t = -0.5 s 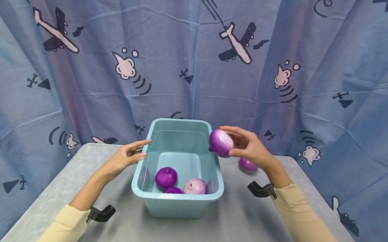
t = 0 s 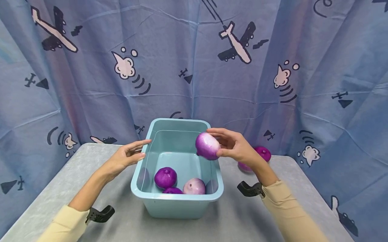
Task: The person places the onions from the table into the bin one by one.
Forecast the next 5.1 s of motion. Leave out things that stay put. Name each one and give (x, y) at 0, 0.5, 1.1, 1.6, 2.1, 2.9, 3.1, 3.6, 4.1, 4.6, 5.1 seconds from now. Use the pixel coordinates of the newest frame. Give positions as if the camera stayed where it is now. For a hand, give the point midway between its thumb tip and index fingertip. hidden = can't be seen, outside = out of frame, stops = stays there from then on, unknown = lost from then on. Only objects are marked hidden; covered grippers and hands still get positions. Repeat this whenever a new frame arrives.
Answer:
large purple and white onion: (208, 146) (186, 189) stops
light purple onion with white underside: (245, 167) (245, 167) (245, 167) (245, 167) (245, 167) (245, 167) (245, 167) (245, 167) (249, 163) (249, 162) (251, 159)
right hand: (217, 142) (225, 145) (242, 155) (257, 158) (267, 162) (266, 163) (264, 163) (258, 161) (256, 161) (256, 160) (260, 158)

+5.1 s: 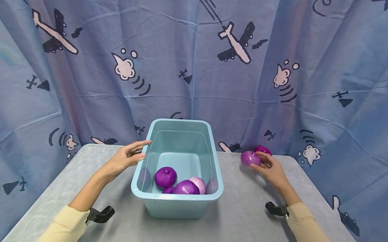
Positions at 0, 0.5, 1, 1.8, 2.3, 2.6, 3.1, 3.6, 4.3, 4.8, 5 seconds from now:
light purple onion with white underside: (250, 159) (251, 157) (248, 154) (237, 145) (228, 143) (220, 144) (208, 145) (170, 154) stops
right hand: (260, 158) (261, 155) (259, 153) (249, 143) (240, 141) (231, 143) (220, 143) (223, 146) (246, 152) (264, 158) (268, 159)

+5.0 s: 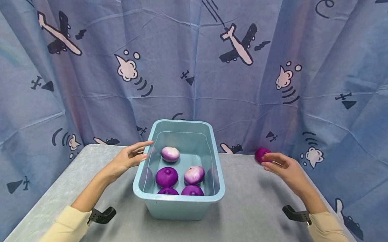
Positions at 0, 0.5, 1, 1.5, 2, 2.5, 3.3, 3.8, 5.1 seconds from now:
dark magenta onion: (263, 155) (263, 155) (263, 155) (263, 155) (263, 155) (263, 155) (265, 156) (266, 155) (250, 149)
right hand: (270, 160) (279, 164) (286, 165) (283, 160) (280, 158) (275, 155) (273, 155) (274, 155) (263, 149)

